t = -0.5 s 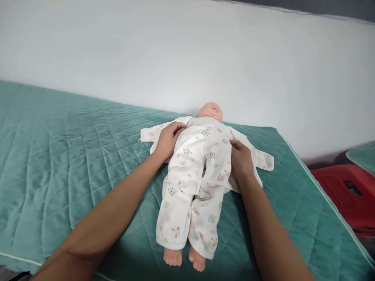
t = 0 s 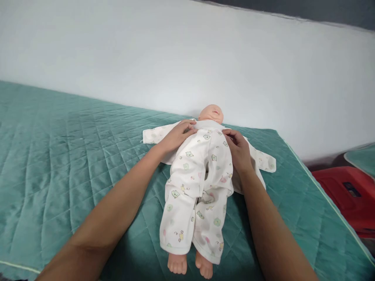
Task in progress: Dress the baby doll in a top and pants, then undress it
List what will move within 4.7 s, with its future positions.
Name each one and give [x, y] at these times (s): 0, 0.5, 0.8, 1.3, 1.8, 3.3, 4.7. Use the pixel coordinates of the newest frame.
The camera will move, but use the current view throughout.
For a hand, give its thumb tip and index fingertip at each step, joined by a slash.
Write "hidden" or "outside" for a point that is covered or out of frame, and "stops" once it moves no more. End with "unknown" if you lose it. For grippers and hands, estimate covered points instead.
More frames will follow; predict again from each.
baby doll: [203, 156] [204, 154] [205, 153] [205, 151] [205, 154] [211, 168] [211, 168]
white printed baby pants: [198, 185] [199, 187] [201, 183] [199, 182] [196, 181] [203, 189] [205, 192]
left hand: [198, 130]/[194, 135] [201, 127]/[195, 130] [200, 121]/[194, 124] [199, 123]/[199, 122] [189, 138]/[194, 125] [169, 232]/[176, 230] [201, 247]/[206, 241]
right hand: [223, 135]/[222, 133] [219, 134]/[222, 139] [219, 126]/[223, 131] [220, 125]/[223, 127] [227, 136]/[221, 130] [219, 240]/[212, 238] [213, 258]/[218, 254]

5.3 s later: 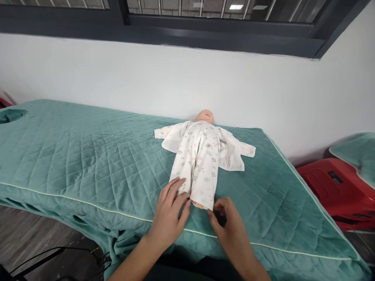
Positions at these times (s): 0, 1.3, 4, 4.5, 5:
white printed baby pants: [197, 165] [196, 164] [205, 166] stops
left hand: [185, 202]/[189, 197] [166, 198]/[167, 195] [189, 163]/[190, 163] [176, 158]/[182, 160] [169, 145]/[163, 142]
right hand: [212, 209]/[214, 209] [189, 195]/[185, 197] unknown

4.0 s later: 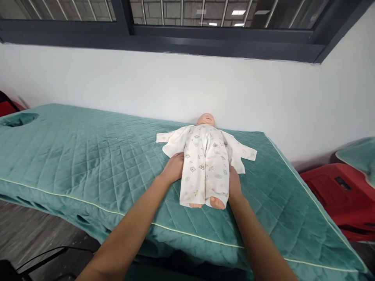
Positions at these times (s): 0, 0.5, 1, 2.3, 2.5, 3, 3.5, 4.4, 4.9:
left hand: [190, 167]/[191, 167] [177, 161]/[183, 163] [170, 148]/[164, 145] [175, 140]/[174, 143] [196, 147]/[197, 147] [202, 121]/[201, 124] [203, 121]/[205, 123] [204, 122]/[204, 123] [205, 124]/[206, 125]

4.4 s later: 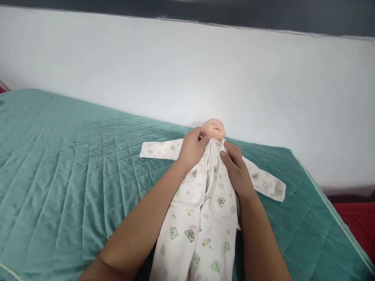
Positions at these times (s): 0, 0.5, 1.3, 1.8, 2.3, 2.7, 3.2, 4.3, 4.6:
left hand: [209, 136]/[210, 137] [210, 140]/[212, 141] [211, 142]/[215, 139] [209, 146]/[208, 132] [210, 144]/[217, 143] [208, 145]/[211, 147] [208, 145]/[209, 148] [212, 143]/[209, 147] [210, 147]/[209, 147]
right hand: [222, 152]/[220, 142] [217, 142]/[211, 139] [214, 146]/[214, 145] [212, 149]/[214, 145] [215, 148]/[217, 147] [217, 148]/[214, 151] [219, 149]/[214, 148] [214, 149]/[213, 144] [214, 149]/[214, 145]

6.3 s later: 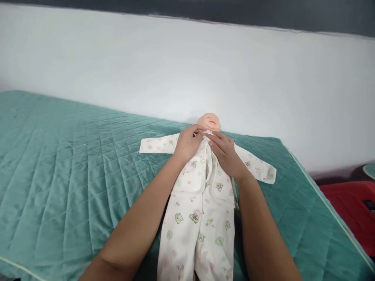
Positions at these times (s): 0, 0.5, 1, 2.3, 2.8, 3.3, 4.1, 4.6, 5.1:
left hand: [201, 132]/[207, 131] [207, 147]/[208, 146] [213, 143]/[211, 144] [213, 147]/[211, 143] [208, 149]/[209, 146] [210, 167]/[206, 165] [210, 163]/[208, 163] [213, 165]/[204, 160] [214, 164]/[206, 161]
right hand: [212, 142]/[203, 137] [210, 152]/[216, 152] [217, 147]/[215, 149] [207, 155]/[208, 147] [209, 153]/[210, 147] [214, 165]/[224, 174] [207, 155]/[212, 170] [207, 154]/[211, 171] [212, 152]/[211, 161]

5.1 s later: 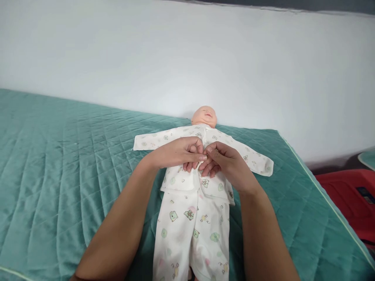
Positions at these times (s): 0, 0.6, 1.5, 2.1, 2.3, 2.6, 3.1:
left hand: [208, 159]/[200, 156] [203, 160]/[202, 156] [200, 139]/[205, 138] [206, 138]/[210, 129] [206, 137]/[209, 128] [200, 138]/[202, 129] [151, 150]/[153, 137]
right hand: [206, 146]/[205, 156] [208, 146]/[208, 152] [221, 139]/[220, 143] [214, 140]/[214, 132] [216, 139]/[216, 131] [229, 149]/[235, 141] [257, 171]/[268, 161]

